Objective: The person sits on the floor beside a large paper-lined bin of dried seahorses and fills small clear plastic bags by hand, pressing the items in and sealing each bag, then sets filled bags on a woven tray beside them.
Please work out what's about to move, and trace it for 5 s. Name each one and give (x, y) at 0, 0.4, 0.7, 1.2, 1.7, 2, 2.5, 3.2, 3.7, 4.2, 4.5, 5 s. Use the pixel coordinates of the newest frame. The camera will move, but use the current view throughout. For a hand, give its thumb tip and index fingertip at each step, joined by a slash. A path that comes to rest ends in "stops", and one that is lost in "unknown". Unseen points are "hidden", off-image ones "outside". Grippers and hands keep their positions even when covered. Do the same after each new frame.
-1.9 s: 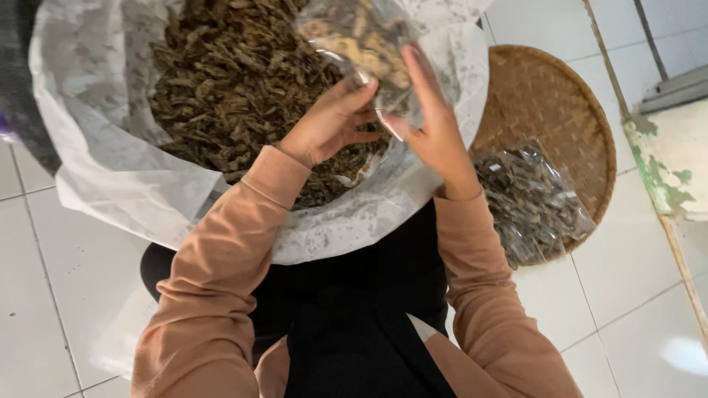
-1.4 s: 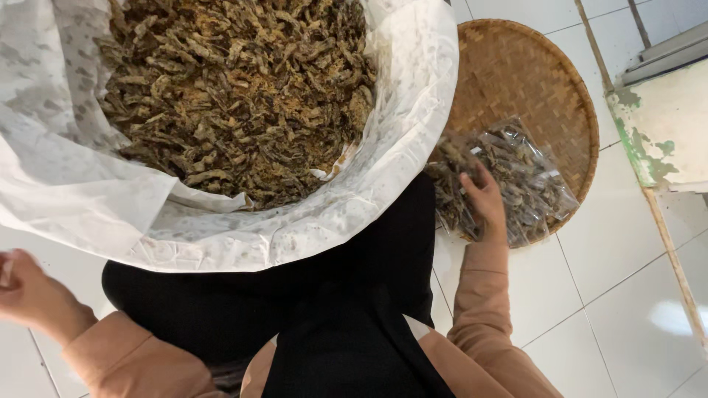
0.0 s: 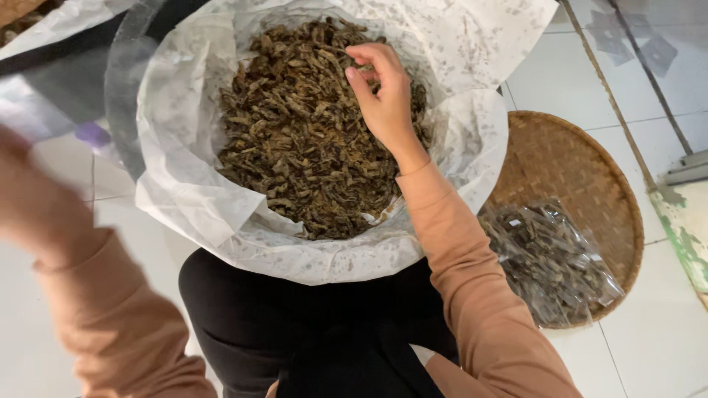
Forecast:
small clear plastic bag: (72, 94) (306, 37) (309, 53) (303, 32) (290, 67) (322, 54) (289, 79) (345, 69) (302, 80) (276, 91) (300, 97) (304, 98)
left hand: (20, 124)/(2, 111) (263, 33)/(259, 62) (309, 55)/(286, 75) (342, 76)/(322, 52) (329, 64)/(306, 62) (357, 85)/(310, 43) (257, 58)/(272, 53) (353, 87)/(336, 49) (284, 61)/(267, 34) (217, 84)/(243, 84) (243, 86)/(261, 95) (247, 93)/(272, 95)
right hand: (351, 71)/(351, 52) (335, 100)/(326, 88) (328, 102)/(329, 72) (360, 83)/(356, 56) (355, 92)/(334, 70) (344, 100)/(324, 73) (317, 127)/(291, 96) (329, 87)/(330, 57) (306, 127)/(287, 87) (377, 91)/(412, 72) (356, 105)/(383, 91) (357, 135)/(359, 123)

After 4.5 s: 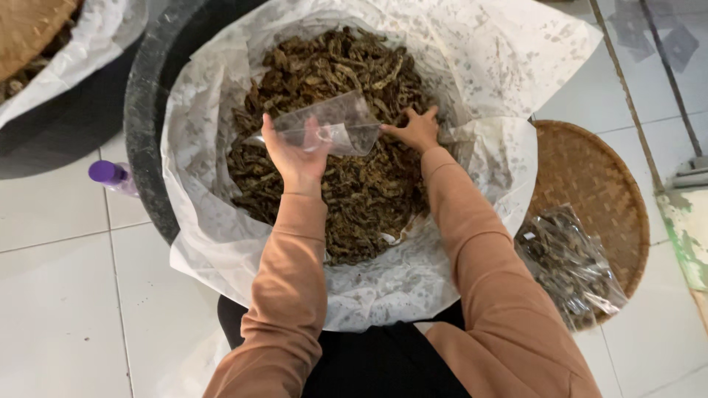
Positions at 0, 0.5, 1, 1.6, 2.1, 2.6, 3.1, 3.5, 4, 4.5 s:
small clear plastic bag: (323, 126) (327, 128) (328, 121) (323, 126) (322, 116) (322, 119) (291, 113) (308, 113) (318, 113) (315, 114)
handful of dried seahorses: hidden hidden (443, 76) (363, 93) (367, 80) (343, 122) (302, 113) (299, 121) hidden hidden
handful of dried seahorses: hidden hidden hidden hidden hidden hidden hidden hidden (361, 79) (337, 97)
left hand: (266, 122)/(280, 122) (269, 127)/(293, 123) (271, 133)/(296, 128) (265, 143)/(299, 123) (263, 146)/(298, 125) (264, 142)/(298, 123) (239, 141)/(271, 111) (247, 134)/(281, 119) (257, 136)/(286, 119) (252, 147)/(291, 117)
right hand: (376, 126)/(402, 107) (376, 153)/(377, 139) (427, 83)/(437, 61) (352, 103)/(357, 82) (374, 67)/(391, 65) (375, 86)/(361, 84) (325, 139)/(359, 97) (355, 143)/(354, 118) (355, 86)/(357, 62) (342, 112)/(349, 98)

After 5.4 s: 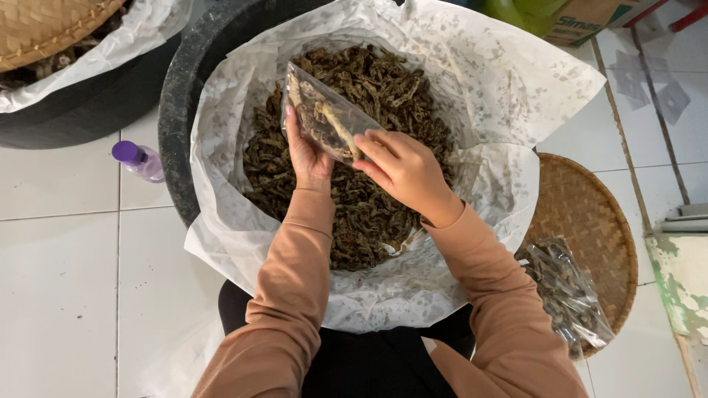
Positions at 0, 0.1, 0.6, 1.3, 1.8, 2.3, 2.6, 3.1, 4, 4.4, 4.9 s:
small clear plastic bag: (330, 114) (326, 111) (333, 115) (331, 113) (296, 108) (313, 108) (331, 112) (347, 120) (535, 271) (515, 281) hidden
dried seahorse piece: hidden hidden hidden hidden hidden (393, 90) (368, 124) (363, 124) hidden hidden hidden
left hand: (282, 109)/(303, 94) (288, 110)/(307, 96) (310, 110)/(324, 101) (302, 110)/(316, 103) (253, 123)/(273, 102) (274, 119)/(287, 107) (305, 111)/(321, 104) (314, 118)/(337, 113) (199, 244)/(157, 239) (227, 293)/(221, 287) (246, 318)/(245, 309)
right hand: (360, 162)/(359, 142) (360, 161)/(361, 137) (358, 149)/(355, 139) (359, 116)/(360, 110) (326, 156)/(312, 129) (402, 90)/(402, 80) (367, 110)/(361, 101) (375, 131)/(386, 125) (535, 254)/(559, 252) (579, 272)/(591, 274) (520, 192)/(533, 181)

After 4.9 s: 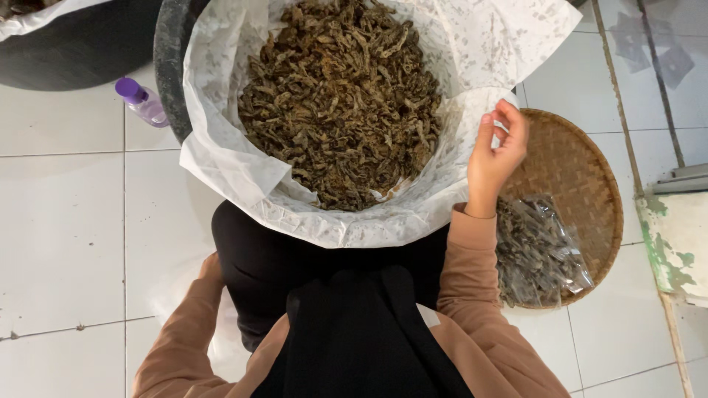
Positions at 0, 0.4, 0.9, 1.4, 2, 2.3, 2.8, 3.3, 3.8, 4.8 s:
small clear plastic bag: hidden hidden (142, 219) outside (325, 37) (333, 42) (404, 41) (310, 77) (308, 83) (304, 82)
left hand: (241, 255)/(241, 248) (229, 262)/(233, 251) (117, 207)/(134, 219) (249, 2)/(268, 4) (343, 50)/(334, 61) (358, 57)/(343, 54) (401, 105)/(415, 68) (308, 50)/(280, 29) (266, 53)/(275, 56) (257, 51)/(262, 57)
right hand: (487, 115)/(499, 103) (467, 91)/(477, 76) (455, 88)/(464, 73) (350, 83)/(347, 69) (368, 82)/(357, 62) (369, 81)/(367, 51) (411, 55)/(418, 29) (317, 119)/(309, 82) (407, 105)/(436, 121) (407, 34)/(424, 36)

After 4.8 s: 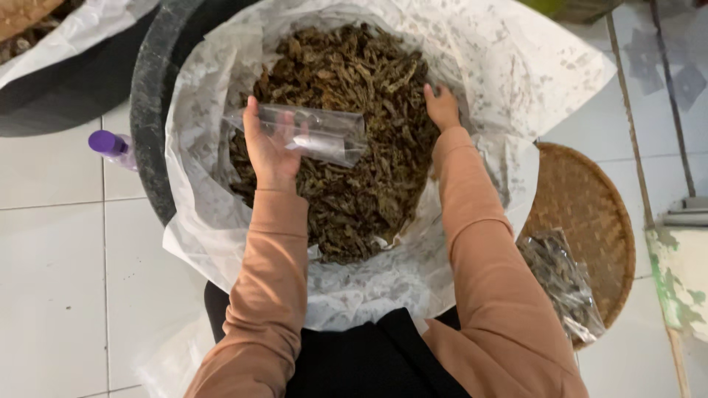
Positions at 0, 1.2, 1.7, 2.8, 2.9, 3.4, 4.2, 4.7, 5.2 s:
small clear plastic bag: (304, 133) (306, 126) (313, 122) (319, 117) (322, 116) (306, 115) (286, 120) (276, 106) (298, 103)
handful of dried seahorses: hidden hidden hidden (366, 78) (374, 79) (351, 102) (277, 122) (262, 107) (284, 113)
left hand: (251, 105)/(257, 104) (250, 109)/(257, 101) (259, 111)/(279, 108) (273, 117)/(304, 110) (274, 116)/(305, 106) (253, 118)/(287, 103) (224, 105)/(248, 88) (225, 100)/(242, 83) (240, 100)/(262, 85)
right hand: (417, 73)/(434, 72) (375, 157)/(391, 155) (352, 187)/(352, 153) (364, 120)/(357, 84) (368, 125)/(365, 93) (358, 128)/(355, 99) (328, 175)/(333, 143) (311, 188)/(295, 173) (388, 143)/(397, 131)

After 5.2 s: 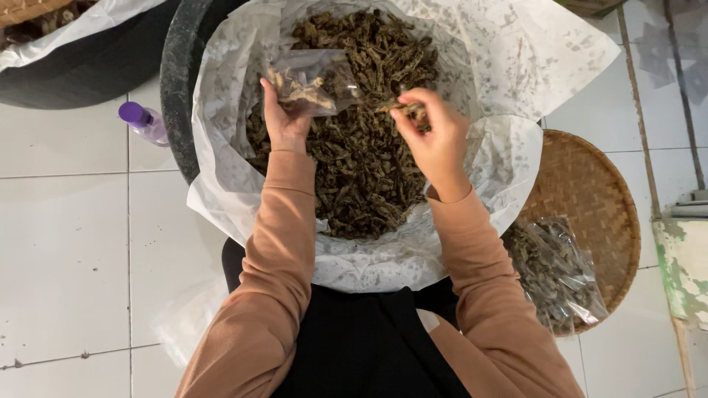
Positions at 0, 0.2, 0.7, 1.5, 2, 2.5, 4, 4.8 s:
small clear plastic bag: (312, 82) (325, 90) (319, 81) (337, 77) (342, 76) (334, 74) (342, 77) (575, 184)
dried seahorse pieces: (406, 111) (376, 99) (398, 108) hidden hidden hidden hidden hidden
left hand: (258, 76)/(279, 64) (282, 83)/(303, 72) (277, 85)/(297, 72) (311, 72)/(329, 66) (310, 70)/(329, 66) (314, 70)/(328, 70) (311, 75)/(334, 71) (573, 190)/(582, 199)
right hand: (397, 110)/(406, 98) (386, 108)/(385, 99) (392, 114)/(397, 92) (373, 105)/(370, 85) (369, 116)/(369, 110) (373, 91)/(370, 85) (391, 100)/(392, 88) (571, 222)/(607, 203)

